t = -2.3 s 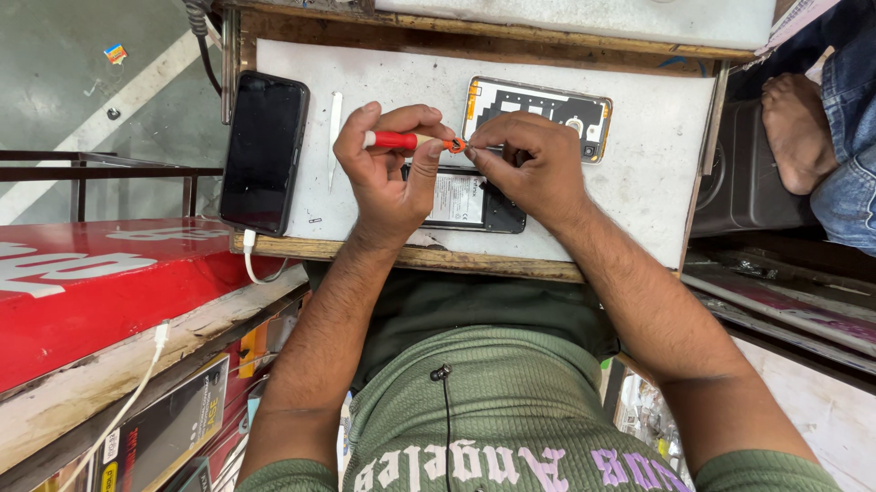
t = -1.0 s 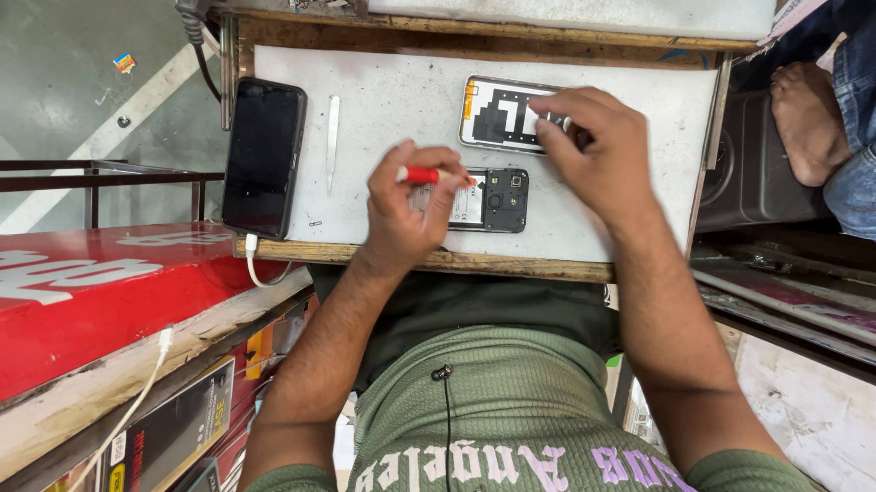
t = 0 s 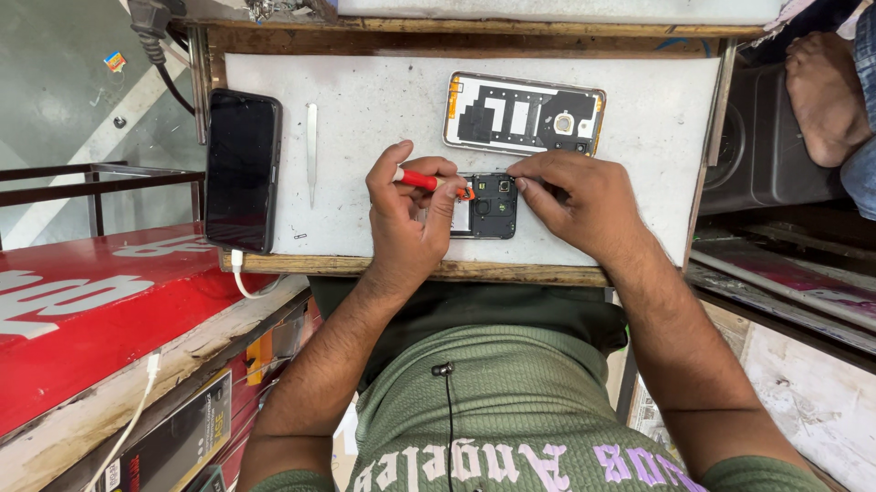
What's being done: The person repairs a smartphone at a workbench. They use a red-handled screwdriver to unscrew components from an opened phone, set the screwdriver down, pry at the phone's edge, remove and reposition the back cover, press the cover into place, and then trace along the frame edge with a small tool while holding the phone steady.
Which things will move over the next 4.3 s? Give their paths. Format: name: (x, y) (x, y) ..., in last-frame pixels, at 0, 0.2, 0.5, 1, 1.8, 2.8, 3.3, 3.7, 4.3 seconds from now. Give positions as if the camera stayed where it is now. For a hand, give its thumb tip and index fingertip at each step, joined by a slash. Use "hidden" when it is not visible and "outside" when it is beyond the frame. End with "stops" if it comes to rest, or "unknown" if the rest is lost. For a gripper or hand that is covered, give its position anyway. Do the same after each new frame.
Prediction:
red-handled screwdriver: (433, 183) (437, 185) (445, 191) (489, 203) hidden (454, 191) (238, 88) (223, 1) (234, 61)
left hand: (451, 184)/(412, 145) (452, 185)/(417, 147) (465, 189)/(436, 159) (480, 210)/(530, 198) (490, 201)/(527, 181) (473, 188)/(460, 145) (278, 87)/(197, 58) (182, 14)/outside (268, 36)/(257, 23)
right hand: (518, 184)/(515, 172) (517, 186)/(513, 174) (517, 185)/(513, 173) (517, 185)/(514, 169) (519, 182)/(516, 166) (553, 154)/(549, 141) (549, 156)/(545, 145) (549, 154)/(545, 144) (540, 158)/(538, 146)

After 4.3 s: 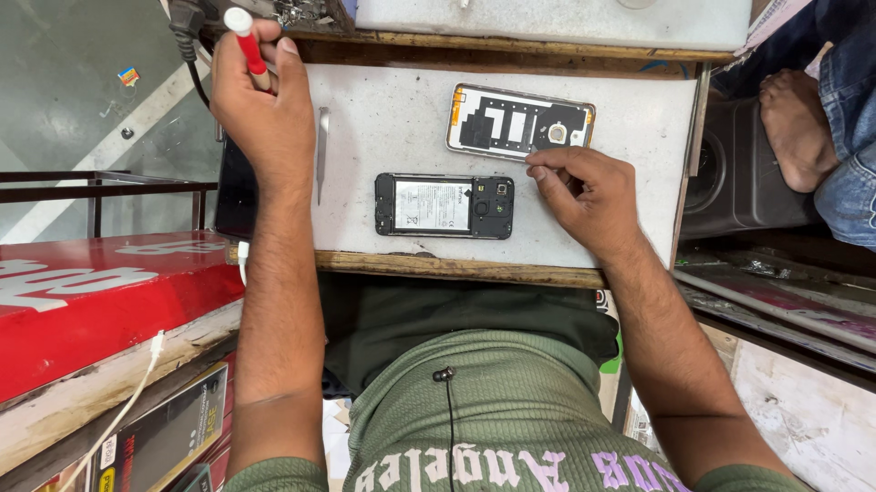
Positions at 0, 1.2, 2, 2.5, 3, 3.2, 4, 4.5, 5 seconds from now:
red-handled screwdriver: (255, 64) (253, 67) (335, 72) (350, 102) stops
opened smartphone body: (445, 206) (445, 206) (445, 206) (445, 206) (454, 212) (403, 166) (450, 173) (510, 191) (508, 203)
white phone back cover: (521, 126) (521, 126) (521, 126) (521, 126) (524, 128) (526, 137) (511, 192) stops
left hand: (285, 48)/(276, 35) (275, 36)/(268, 29) (335, 79)/(332, 56) (417, 188)/(410, 147) (422, 222)/(418, 203) (379, 189)/(362, 184) (438, 201)/(457, 132) (517, 223)/(516, 144) (511, 223)/(512, 167)
right hand: (535, 170)/(533, 159) (536, 171)/(535, 157) (567, 140)/(562, 133) (611, 133)/(608, 101) (572, 150)/(584, 116) (575, 146)/(595, 106) (573, 143)/(557, 119) (571, 139)/(548, 113) (553, 178)/(543, 143)

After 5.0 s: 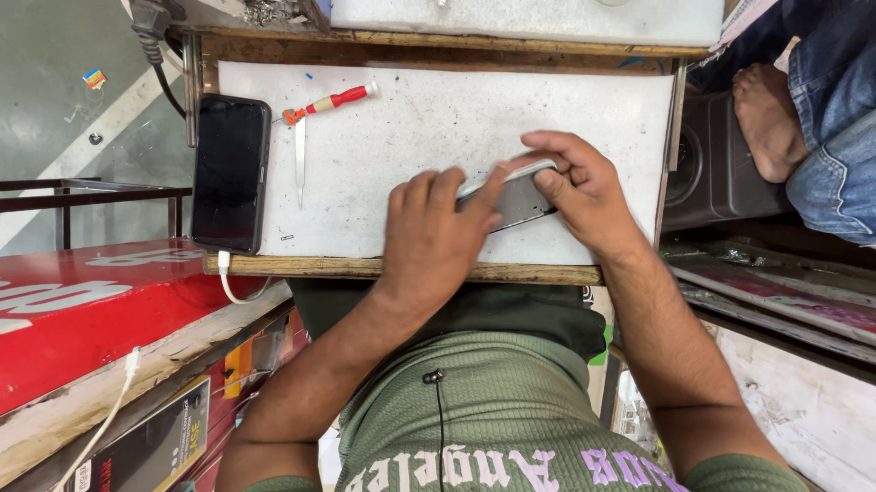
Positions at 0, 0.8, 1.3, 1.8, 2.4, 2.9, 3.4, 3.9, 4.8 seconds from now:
opened smartphone body: (493, 202) (458, 210) (459, 207) (477, 206) (493, 194) (479, 191) (472, 186) (474, 177) (445, 200)
white phone back cover: (491, 191) (459, 206) (458, 203) (479, 201) (493, 188) (478, 184) (471, 173) (474, 160) (444, 191)
left hand: (497, 222)/(496, 166) (455, 215)/(455, 194) (444, 210)/(437, 189) (470, 209)/(467, 181) (474, 202)/(479, 173) (462, 198)/(456, 169) (432, 184)/(418, 172) (429, 191)/(405, 157) (427, 196)/(422, 176)
right hand: (537, 175)/(525, 141) (508, 212)/(495, 186) (484, 207)/(472, 186) (502, 185)/(482, 176) (513, 195)/(509, 170) (518, 189)/(510, 165) (520, 178)/(512, 149) (533, 174)/(531, 150) (470, 202)/(462, 176)

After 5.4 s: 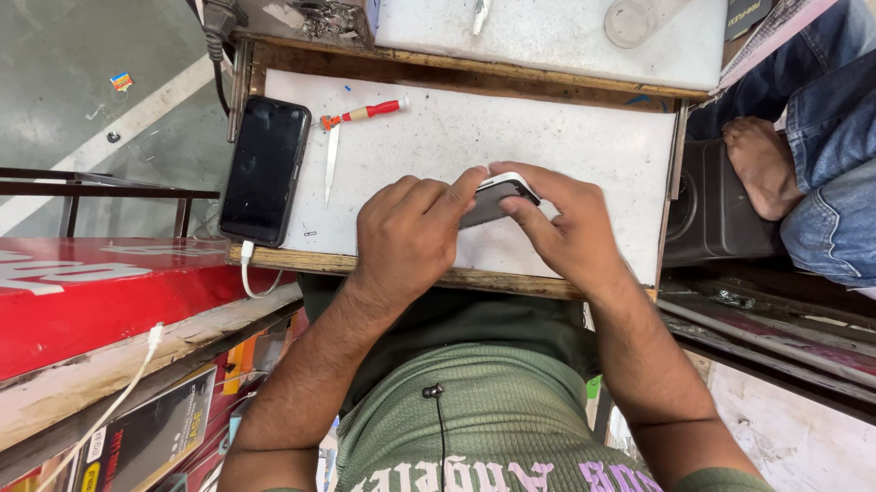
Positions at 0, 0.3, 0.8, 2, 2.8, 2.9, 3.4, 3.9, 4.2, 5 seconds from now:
opened smartphone body: (486, 204) (481, 201) (492, 212) (467, 205) (497, 193) (503, 195) (504, 197) (513, 191) (499, 205) (464, 205)
white phone back cover: (489, 184) (486, 182) (500, 198) (466, 187) (500, 169) (507, 172) (518, 181) (522, 173) (505, 193) (464, 192)
left hand: (469, 201)/(477, 168) (477, 201)/(473, 173) (473, 214)/(489, 187) (429, 206)/(417, 187) (489, 187)/(480, 160) (494, 189)/(488, 160) (499, 193)/(502, 164) (497, 195)/(497, 155) (477, 212)/(494, 179) (440, 208)/(439, 189)
right hand: (504, 204)/(504, 168) (505, 189)/(510, 178) (511, 199)/(504, 184) (495, 202)/(489, 176) (512, 181)/(511, 168) (521, 184)/(518, 172) (518, 183)/(513, 160) (542, 177)/(537, 166) (529, 198)/(531, 164) (501, 196)/(491, 175)

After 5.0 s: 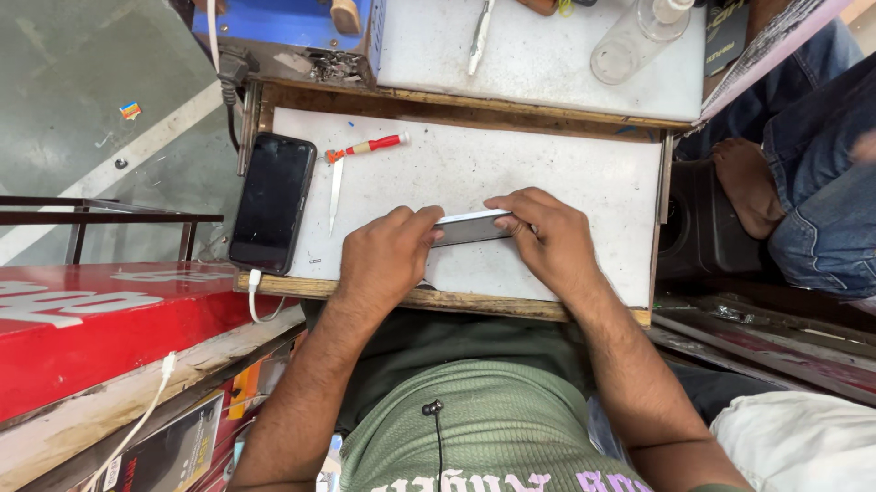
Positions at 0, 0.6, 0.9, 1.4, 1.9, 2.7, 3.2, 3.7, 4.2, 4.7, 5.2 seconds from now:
opened smartphone body: (463, 230) (466, 221) (455, 222) (490, 216) (492, 210) (496, 206) (496, 197) (469, 198) (472, 210) (473, 221) (463, 225)
white phone back cover: (463, 217) (464, 196) (455, 197) (486, 189) (501, 179) (492, 189) (492, 176) (470, 185) (473, 198) (474, 207) (458, 209)
left hand: (439, 233)/(438, 215) (439, 217)/(429, 173) (431, 216)/(414, 174) (462, 214)/(461, 190) (464, 209)/(463, 195) (470, 224)/(462, 202) (460, 209)/(454, 189) (430, 195)/(426, 179) (430, 208)/(434, 192) (449, 222)/(450, 202) (446, 220)/(449, 197)
right hand: (498, 221)/(488, 201) (477, 207)/(474, 189) (477, 210)/(472, 195) (505, 201)/(494, 183) (525, 201)/(525, 165) (533, 195)/(528, 186) (533, 183)/(538, 161) (500, 205)/(501, 181) (507, 204)/(507, 190) (502, 214)/(501, 195) (467, 211)/(464, 199)

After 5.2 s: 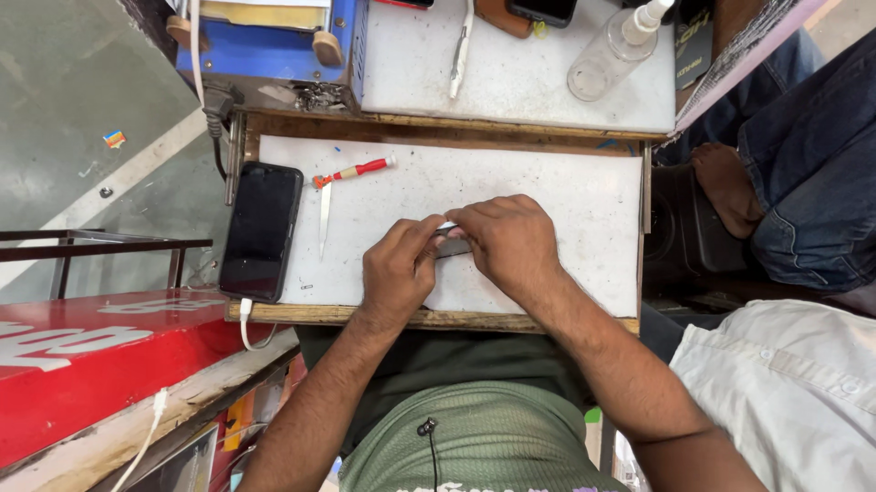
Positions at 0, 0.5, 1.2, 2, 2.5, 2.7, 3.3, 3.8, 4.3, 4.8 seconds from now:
red-handled screwdriver: (350, 172) (350, 172) (350, 172) (350, 172) (350, 172) (350, 172) (350, 172) (354, 173) (474, 131) (635, 81)
opened smartphone body: (453, 242) (461, 234) (487, 233) (489, 226) (488, 226) (480, 237) (470, 238) (461, 238) (452, 244) (462, 214)
white phone back cover: (448, 225) (460, 189) (505, 185) (475, 209) (469, 212) (467, 219) (470, 240) (461, 240) (452, 246) (461, 197)
metal tweezers: (324, 219) (324, 219) (324, 219) (324, 219) (324, 219) (324, 219) (325, 207) (410, 162) (503, 113) (604, 59)
left hand: (436, 237)/(438, 215) (445, 252)/(439, 225) (464, 254)/(458, 235) (464, 248)/(460, 228) (462, 247)/(461, 229) (455, 244)/(456, 227) (334, 227)/(313, 223) (339, 181)/(342, 166) (475, 144)/(479, 111) (446, 212)/(442, 193)
right hand: (457, 228)/(453, 216) (483, 216)/(476, 206) (544, 185)/(540, 167) unknown

